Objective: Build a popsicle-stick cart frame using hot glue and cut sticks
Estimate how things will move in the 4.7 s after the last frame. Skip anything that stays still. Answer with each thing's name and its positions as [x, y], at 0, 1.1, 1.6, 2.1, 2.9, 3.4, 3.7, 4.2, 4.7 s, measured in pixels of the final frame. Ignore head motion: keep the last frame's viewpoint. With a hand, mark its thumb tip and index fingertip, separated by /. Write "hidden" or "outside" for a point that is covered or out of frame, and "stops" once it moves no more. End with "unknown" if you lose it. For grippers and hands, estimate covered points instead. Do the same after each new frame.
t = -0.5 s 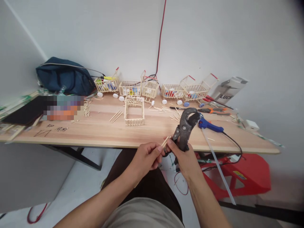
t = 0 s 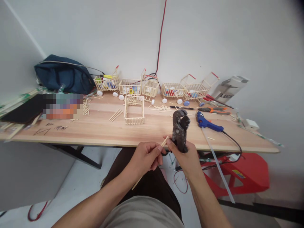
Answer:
black cutting pliers: [180, 131] [182, 140] [194, 151] [186, 135] [190, 133] [189, 133] [189, 132] [185, 132] [180, 155]
thin wooden sticks: [155, 155] [142, 132] [156, 137] [160, 142] [173, 148] [173, 148] [173, 147] [168, 149] [165, 146]
left hand: [166, 146]/[166, 155] [157, 137]/[160, 137] [164, 137]/[165, 147] [167, 152]/[163, 162] [171, 173]/[169, 175] [171, 172]/[167, 177] [173, 173]/[172, 167] [171, 155]/[170, 166] [164, 155]/[164, 166]
right hand: [167, 140]/[165, 138] [163, 144]/[163, 151] [166, 155]/[162, 161] [170, 146]/[165, 148] [173, 139]/[175, 146] [173, 140]/[174, 147] [172, 141]/[174, 150] [175, 142]/[174, 150] [191, 164]/[182, 175]

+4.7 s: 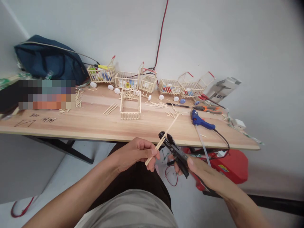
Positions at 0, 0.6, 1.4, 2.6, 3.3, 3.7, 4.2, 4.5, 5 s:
black cutting pliers: [175, 151] [172, 151] [170, 146] stops
left hand: [160, 150]/[159, 161] [161, 152]/[158, 163] [161, 148]/[157, 155] stops
right hand: [185, 159]/[176, 169] [182, 158]/[182, 175] [173, 147]/[179, 165] [171, 144]/[181, 161] [169, 151]/[174, 156] [168, 152]/[172, 157] [167, 151]/[173, 158] [166, 154]/[177, 160] [168, 152]/[178, 160]

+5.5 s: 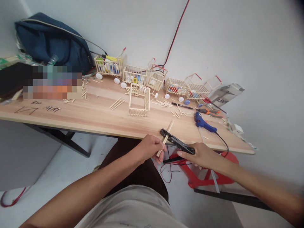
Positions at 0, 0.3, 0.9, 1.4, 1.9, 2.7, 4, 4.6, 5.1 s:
black cutting pliers: [177, 142] [177, 143] [176, 143] [188, 133] [160, 92] [156, 98] [183, 113] [183, 111] [181, 111]
thin wooden sticks: [165, 140] [166, 141] [163, 146] [154, 141] [150, 135] [148, 135] [169, 125] stops
left hand: [165, 149]/[167, 152] [167, 149]/[168, 153] [166, 147]/[167, 152] [161, 141]/[157, 149] [156, 134]/[152, 142] [154, 134]/[150, 141] [178, 126]/[169, 134] [177, 125]/[174, 134] [180, 125]/[174, 133]
right hand: [177, 152]/[183, 156] [177, 155]/[185, 160] [177, 151]/[184, 157] [187, 143]/[195, 153] [161, 104]/[158, 100] [160, 103]/[159, 101] [171, 123]/[171, 128] [171, 120]/[171, 125] [169, 121]/[170, 125]

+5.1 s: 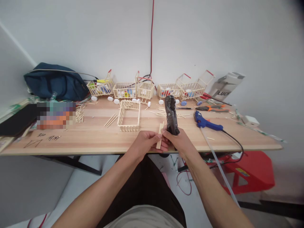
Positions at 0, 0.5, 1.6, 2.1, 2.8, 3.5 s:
black cutting pliers: [171, 117] [172, 119] [178, 121] [178, 120] [178, 131] [178, 149]
left hand: [168, 134]/[168, 142] [169, 134]/[167, 143] [168, 152]/[167, 152] [170, 148]/[169, 148] [158, 143]/[157, 152] [147, 150]/[152, 153]
right hand: [161, 130]/[164, 134] [161, 130]/[164, 134] [164, 129]/[169, 137] [164, 130]/[168, 139] [176, 139]/[174, 146] [181, 153]/[176, 162]

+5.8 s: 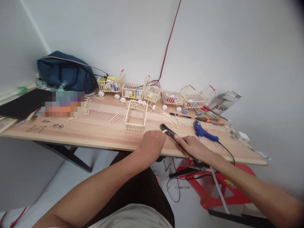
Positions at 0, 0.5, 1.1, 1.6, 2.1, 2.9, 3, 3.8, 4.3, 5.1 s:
black cutting pliers: [173, 136] [171, 135] [171, 134] [177, 134] [177, 137] [177, 140] [177, 140] [177, 141] [179, 136] [174, 130]
thin wooden sticks: [164, 132] [163, 131] [161, 130] [158, 131] [161, 134] [159, 136] [159, 136] [159, 138] [163, 142] [138, 116]
left hand: [158, 141]/[159, 140] [157, 140]/[158, 140] [153, 138]/[156, 137] [156, 135]/[154, 142] [161, 141]/[163, 145] [158, 141]/[158, 145] [158, 141]/[159, 145] [157, 143]/[159, 144] [159, 147]/[161, 153] [134, 116]/[133, 119]
right hand: [175, 136]/[183, 153] [173, 135]/[183, 152] [172, 133]/[182, 148] [182, 132]/[178, 147] [182, 138]/[177, 154] [183, 142]/[185, 160] [183, 142]/[186, 160] [183, 145]/[180, 158] [185, 137]/[180, 153] [177, 128]/[172, 141]

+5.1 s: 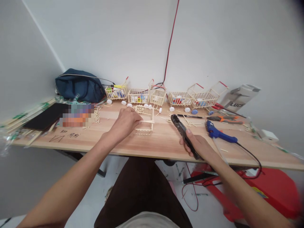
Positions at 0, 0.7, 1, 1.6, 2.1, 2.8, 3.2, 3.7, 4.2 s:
black cutting pliers: [183, 133] [185, 116] [177, 121] [176, 121] [172, 116] stops
thin wooden sticks: [145, 121] [122, 115] [123, 117] [139, 108] [145, 118] stops
left hand: [141, 121]/[140, 124] [118, 118]/[117, 122] [119, 119]/[117, 123] [135, 109]/[133, 111] [142, 117]/[139, 119] [135, 117]/[133, 117] stops
right hand: [187, 130]/[182, 145] [181, 121]/[187, 123] [174, 126]/[186, 118] [174, 125]/[181, 117] [154, 118]/[155, 120] [153, 118]/[154, 120] [154, 118]/[154, 119] [155, 119]/[155, 121] [156, 121]/[157, 123]

